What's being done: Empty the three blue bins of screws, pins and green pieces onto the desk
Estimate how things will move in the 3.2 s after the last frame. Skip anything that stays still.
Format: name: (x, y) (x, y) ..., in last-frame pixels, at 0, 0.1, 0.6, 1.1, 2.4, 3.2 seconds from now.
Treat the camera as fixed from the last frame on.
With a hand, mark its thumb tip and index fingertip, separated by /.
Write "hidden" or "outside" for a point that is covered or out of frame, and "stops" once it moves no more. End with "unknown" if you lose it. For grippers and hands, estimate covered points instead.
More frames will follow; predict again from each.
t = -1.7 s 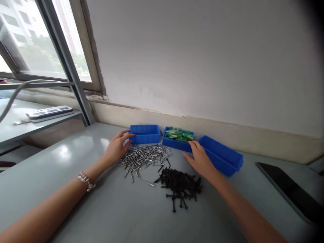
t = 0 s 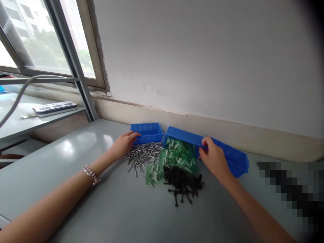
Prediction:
blue plastic bin: (147, 133) (147, 133) (148, 135) (150, 135) (136, 130) (144, 134)
blue plastic bin: (184, 139) (183, 142) (186, 150) (191, 150) (176, 137) (178, 140)
pile of green plastic pieces: (175, 159) (175, 161) (174, 168) stops
left hand: (137, 138)/(141, 137) (136, 138)/(141, 137) (135, 140)/(140, 140) (135, 139)/(139, 138) (126, 136)/(129, 134) (130, 138)/(133, 137)
right hand: (201, 147)/(202, 147) (202, 153)/(203, 153) (205, 162)/(205, 166) (210, 162)/(211, 168) (184, 140)/(187, 139) (190, 135)/(193, 135)

